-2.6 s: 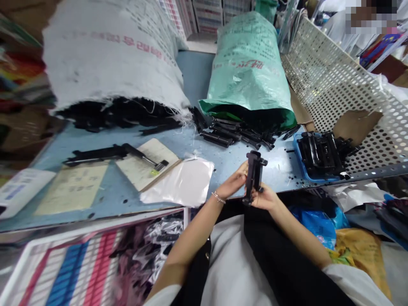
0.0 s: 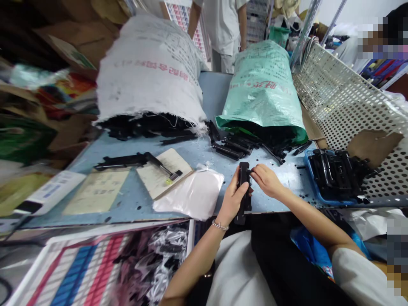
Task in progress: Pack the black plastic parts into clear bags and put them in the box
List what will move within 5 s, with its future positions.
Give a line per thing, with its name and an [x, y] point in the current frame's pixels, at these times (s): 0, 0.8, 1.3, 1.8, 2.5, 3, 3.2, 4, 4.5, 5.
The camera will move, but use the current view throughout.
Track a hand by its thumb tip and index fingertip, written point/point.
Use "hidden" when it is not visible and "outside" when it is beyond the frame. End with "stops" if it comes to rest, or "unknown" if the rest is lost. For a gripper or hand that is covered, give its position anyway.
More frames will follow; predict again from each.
pair of black plastic parts: [244, 187] [233, 190] [242, 192] hidden hidden [269, 186] stops
pair of black plastic parts: hidden [273, 151] [277, 153] [246, 183] [234, 183] [241, 193] [243, 192] [252, 187] [257, 185] [257, 185]
pair of black plastic parts: hidden hidden hidden [285, 154] [285, 154] [282, 156] [257, 175] [242, 177] [232, 191] hidden
left hand: [247, 182]/[239, 167] [233, 178]/[230, 171] [242, 184]/[236, 173] [250, 176]/[245, 167] [234, 175]/[233, 167] [241, 183]/[236, 172] [252, 173]/[254, 168] [244, 172]/[240, 175] [232, 186]/[230, 182] [238, 187]/[234, 177]
right hand: [250, 173]/[251, 178] [240, 210]/[246, 205] [279, 159]/[282, 160] [261, 174]/[262, 172] [242, 198]/[245, 200] [283, 162]/[280, 160] [266, 179]/[262, 180] [242, 200]/[246, 200] [269, 191]/[269, 178] [263, 174]/[261, 168]

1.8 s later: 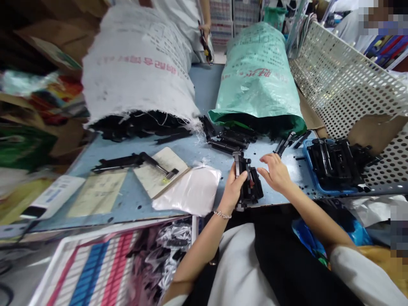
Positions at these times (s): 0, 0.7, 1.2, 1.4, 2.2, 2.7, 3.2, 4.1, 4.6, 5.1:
pair of black plastic parts: [256, 183] [256, 183] [256, 183] [256, 183] [256, 183] [263, 178] hidden hidden [279, 179] [279, 179]
pair of black plastic parts: [240, 178] [230, 179] [238, 188] [241, 187] [250, 182] [255, 179] stops
pair of black plastic parts: [284, 144] [284, 144] [278, 149] [251, 169] [234, 173] [228, 187] hidden hidden hidden [241, 182]
pair of black plastic parts: hidden hidden hidden hidden hidden [223, 147] [223, 147] [231, 173] [227, 178] [230, 186]
left hand: [245, 170]/[241, 161] [229, 170]/[228, 162] [239, 178]/[233, 167] [247, 167]/[251, 162] [238, 166]/[236, 170] [230, 181]/[228, 178] [236, 182]/[232, 172] [235, 171]/[233, 169] [222, 173]/[229, 177] [223, 183]/[228, 180]
right hand: [257, 168]/[259, 166] [239, 192]/[243, 194] [281, 154]/[278, 153] [263, 173]/[260, 174] [238, 195]/[243, 195] [268, 185]/[267, 171] [261, 168]/[258, 162] [239, 165]/[241, 160] [233, 199]/[236, 199] [236, 208]/[236, 184]

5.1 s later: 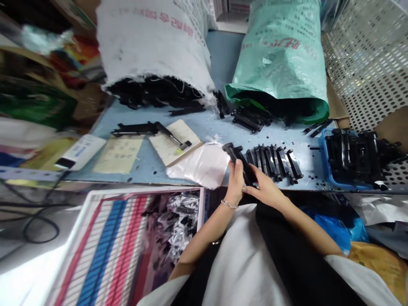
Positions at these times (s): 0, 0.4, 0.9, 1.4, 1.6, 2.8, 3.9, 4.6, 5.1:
pair of black plastic parts: [254, 159] [254, 159] [254, 159] [254, 159] [254, 159] [242, 156] [225, 165] [186, 221] hidden
pair of black plastic parts: [241, 165] [251, 175] [232, 158] [221, 170] [217, 168] hidden hidden hidden hidden
clear plastic bag: [203, 164] [204, 165] [205, 166] [207, 168] [205, 169] [178, 212] hidden hidden hidden
clear plastic bag: hidden hidden hidden hidden hidden [201, 167] [205, 170] [169, 210] [178, 207]
left hand: [235, 160]/[239, 160] [216, 167]/[217, 169] [212, 164]/[211, 164] [198, 163]/[205, 148] [199, 172]/[206, 155] [192, 210]/[192, 212] [199, 164]/[205, 150] [194, 222]/[198, 211] [198, 208]/[197, 210]
right hand: [245, 186]/[248, 165] [253, 189]/[251, 182] [235, 166]/[227, 168] [234, 169]/[224, 177] [225, 166]/[216, 176] [249, 160]/[247, 155] [229, 176]/[226, 183] [250, 171]/[249, 163] [265, 169]/[267, 159]

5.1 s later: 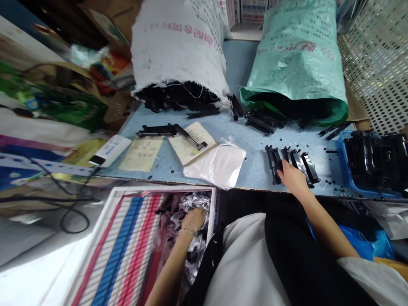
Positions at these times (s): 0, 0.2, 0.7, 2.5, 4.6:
pair of black plastic parts: [309, 168] [309, 168] [309, 168] [309, 168] [300, 164]
pair of black plastic parts: [295, 163] [295, 163] [295, 163] [277, 161] hidden
pair of black plastic parts: [275, 164] [261, 160] [248, 150] hidden hidden
clear plastic bag: [220, 165] [220, 162] [222, 164] [193, 207] hidden
clear plastic bag: hidden hidden hidden [220, 165] [195, 206]
left hand: [212, 208]/[210, 210] [232, 175]/[229, 175] [228, 163]/[226, 166] [218, 192]/[220, 194] [213, 215]/[212, 218]
right hand: [280, 171]/[281, 161] [266, 169]/[264, 161] [252, 159]/[250, 161] [280, 170]/[278, 164] [303, 172]/[300, 174]

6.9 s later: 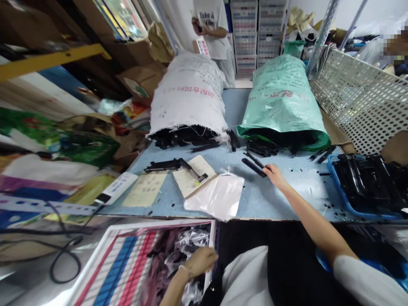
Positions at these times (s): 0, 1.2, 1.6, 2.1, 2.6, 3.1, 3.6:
pair of black plastic parts: [254, 164] [255, 182] [258, 194] [267, 197] stops
pair of black plastic parts: hidden [262, 147] [262, 147] [257, 148] [257, 177] [253, 177] [260, 196]
right hand: [261, 167]/[261, 171] [267, 199]/[265, 206] [259, 215]/[263, 208] [261, 152]/[263, 152] [262, 166]/[263, 170] [257, 200]/[260, 198] [271, 154]/[272, 147]

